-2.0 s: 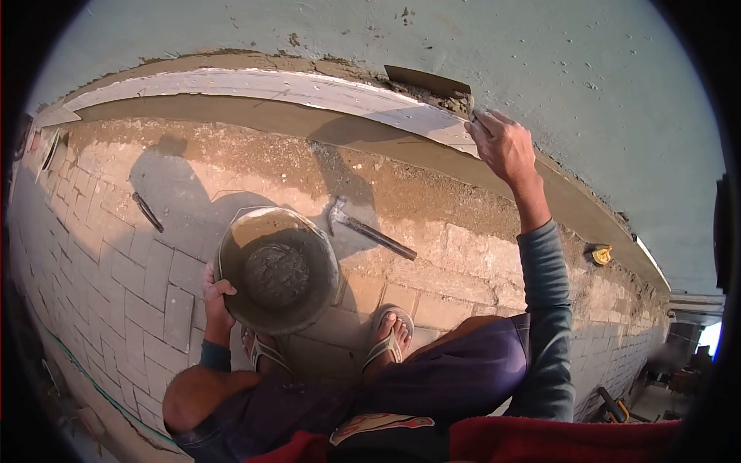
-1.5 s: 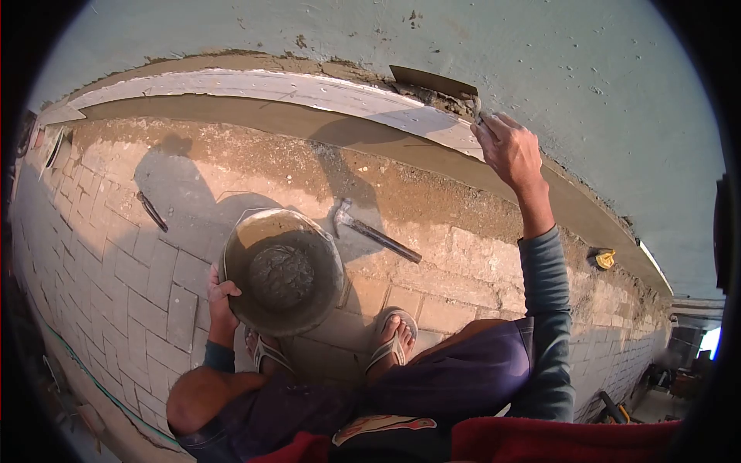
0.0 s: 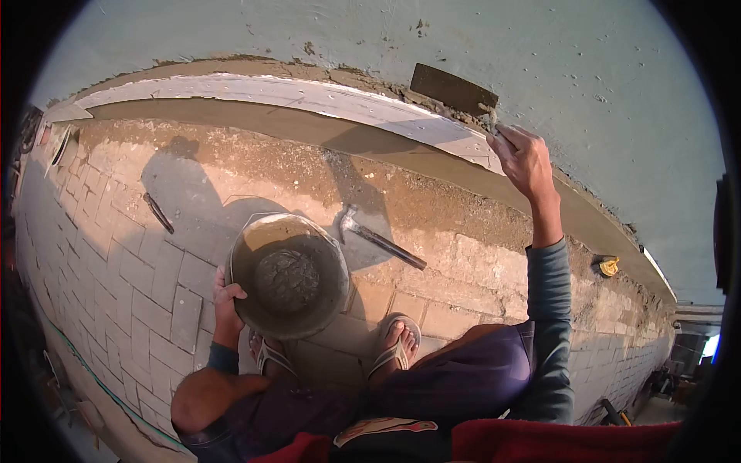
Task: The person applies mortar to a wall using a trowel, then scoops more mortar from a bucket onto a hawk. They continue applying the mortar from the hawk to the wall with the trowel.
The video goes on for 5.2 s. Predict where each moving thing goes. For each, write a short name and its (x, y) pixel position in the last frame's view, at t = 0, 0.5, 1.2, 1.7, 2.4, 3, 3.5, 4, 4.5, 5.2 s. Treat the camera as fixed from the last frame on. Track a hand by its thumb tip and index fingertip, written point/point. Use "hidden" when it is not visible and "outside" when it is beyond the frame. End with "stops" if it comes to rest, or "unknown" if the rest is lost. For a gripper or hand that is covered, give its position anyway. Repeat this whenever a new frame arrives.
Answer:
square-bladed metal trowel: (464, 96) (461, 102) (443, 92) (436, 86) (469, 99) (457, 108) (518, 163) (541, 176) (442, 167) (510, 122)
round mortar bucket: (287, 277) (288, 277) (288, 277) (288, 276) (288, 276) (287, 276) (289, 275) (295, 273) (304, 276) (297, 275)
left hand: (241, 290)/(239, 262) (241, 290)/(239, 264) (241, 290)/(238, 264) (241, 290)/(239, 264) (242, 292)/(239, 262) (242, 291)/(240, 261) (243, 291)/(243, 257) (251, 283)/(247, 257) (259, 282)/(251, 266) (251, 285)/(246, 263)
right hand: (494, 134)/(499, 127) (491, 142)/(495, 131) (470, 130)/(476, 118) (461, 125)/(468, 116) (494, 137)/(499, 130) (491, 137)/(499, 138) (552, 170)/(559, 186) (574, 199)/(572, 212) (473, 211)/(478, 203) (530, 158)/(533, 152)

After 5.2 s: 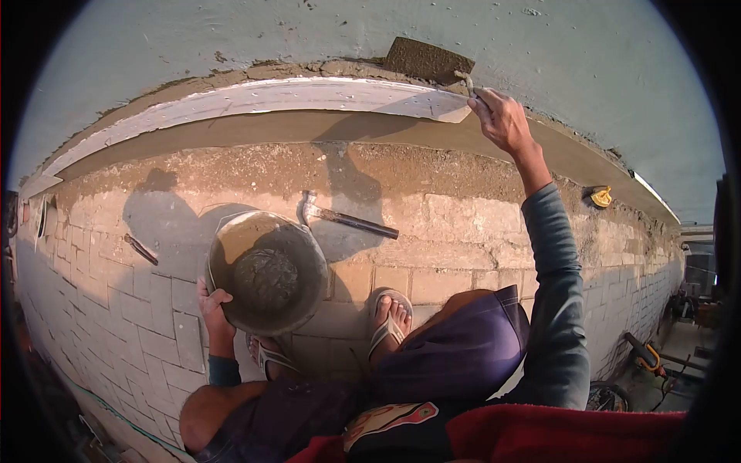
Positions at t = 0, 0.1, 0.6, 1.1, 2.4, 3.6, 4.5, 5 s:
square-bladed metal trowel: (441, 65) (443, 57) (449, 54) (442, 55) (352, 149) (326, 246) (494, 65) (472, 60)
left hand: (227, 293)/(218, 274) (227, 293)/(218, 272) (226, 293)/(217, 271) (226, 293)/(217, 271) (233, 278)/(224, 267) (246, 275)/(238, 264) (237, 281)/(228, 265) (236, 282)/(228, 263)
right hand: (473, 97)/(476, 89) (472, 95)/(476, 88) (474, 94)/(478, 86) (468, 96)/(471, 87) (400, 175)/(401, 163) (373, 252)/(391, 267) (514, 107)/(518, 97) (498, 101)/(501, 92)

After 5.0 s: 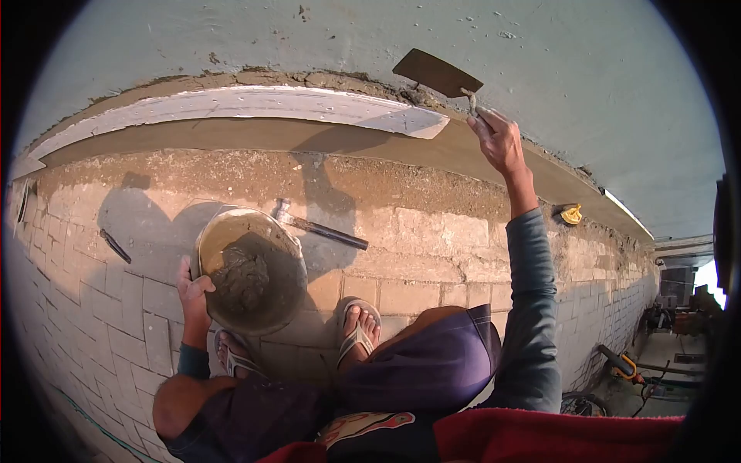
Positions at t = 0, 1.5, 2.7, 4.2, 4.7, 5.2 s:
square-bladed metal trowel: (448, 79) (435, 74) (427, 136) (459, 143) (412, 135) (433, 114)
round mortar bucket: (251, 272) (248, 271) (237, 276) (221, 281) stops
left hand: (208, 281)/(202, 262) (205, 281)/(200, 260) (195, 288)/(191, 272) (183, 293)/(182, 273) stops
right hand: (470, 118)/(473, 110) (459, 110)/(464, 102) (458, 147)/(448, 165) (467, 156)/(461, 171) (422, 152)/(420, 171) (432, 159)/(442, 153)

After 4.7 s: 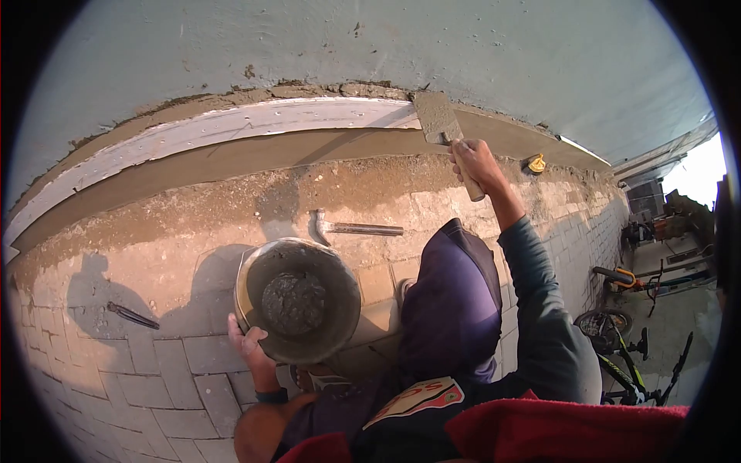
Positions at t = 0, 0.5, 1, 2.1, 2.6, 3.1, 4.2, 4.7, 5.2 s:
square-bladed metal trowel: (441, 126) (449, 108) (420, 124) (412, 122) (402, 122) (451, 103) (441, 87) (449, 90) (441, 86)
round mortar bucket: (298, 301) (299, 301) (302, 299) (303, 301) (303, 300) (296, 302) (286, 307) stops
right hand: (453, 138)/(451, 153) (456, 142)/(461, 137) (429, 159)/(432, 146) (414, 161)/(422, 144) (396, 163)/(405, 146) (447, 142)/(450, 137) (468, 108)/(466, 99) (473, 112)/(472, 103) (466, 110)/(464, 102)

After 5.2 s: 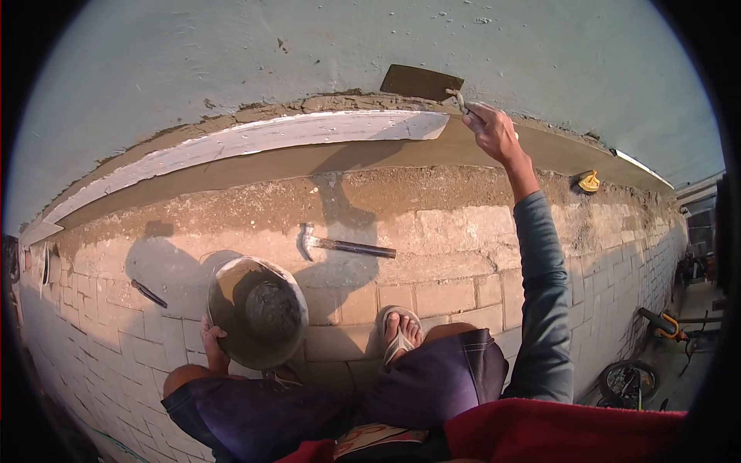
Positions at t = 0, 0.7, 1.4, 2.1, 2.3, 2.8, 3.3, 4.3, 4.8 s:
square-bladed metal trowel: (432, 86) (375, 73) (347, 74) (303, 80) (307, 80) (297, 84) (299, 92) (301, 93) (305, 88)
right hand: (465, 115)/(465, 105) (407, 107)/(408, 95) (381, 105)/(383, 93) (340, 107)/(342, 92) (342, 109)/(344, 95) (334, 110)/(337, 97) (334, 116)/(337, 102) stops

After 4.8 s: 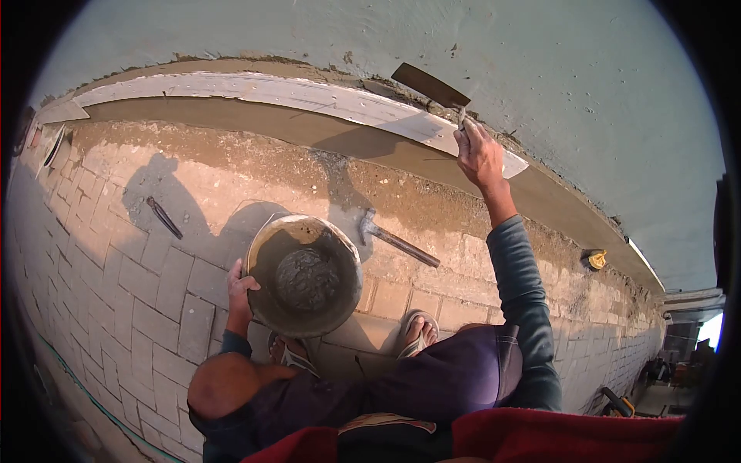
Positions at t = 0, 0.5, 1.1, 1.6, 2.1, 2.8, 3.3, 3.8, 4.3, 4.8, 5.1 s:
square-bladed metal trowel: (442, 93) (426, 85) (460, 72) (421, 73) (319, 141) (276, 143) (71, 201) (82, 157) (103, 89) (171, 55) (171, 56)
round mortar bucket: (303, 275) (303, 276) (304, 276) (303, 276) (302, 278) (276, 279) (45, 235) (61, 149) (78, 118) (76, 159) (73, 193)
left hand: (253, 281)/(257, 262) (254, 281)/(256, 261) (256, 281)/(256, 265) (254, 279)/(253, 266) (262, 283)/(257, 267) (245, 305)/(238, 303) (38, 280)/(32, 292) (44, 184)/(40, 190) (61, 144)/(58, 146) (56, 185)/(53, 186) (53, 217)/(48, 221)
right hand: (457, 130)/(463, 118) (449, 122)/(455, 113) (479, 114)/(483, 107) (443, 110)/(447, 98) (369, 155)/(379, 151) (301, 162)/(310, 166) (76, 198)/(85, 186) (84, 148)/(86, 152) (94, 89)/(96, 98) (164, 68)/(175, 62) (166, 69)/(176, 63)

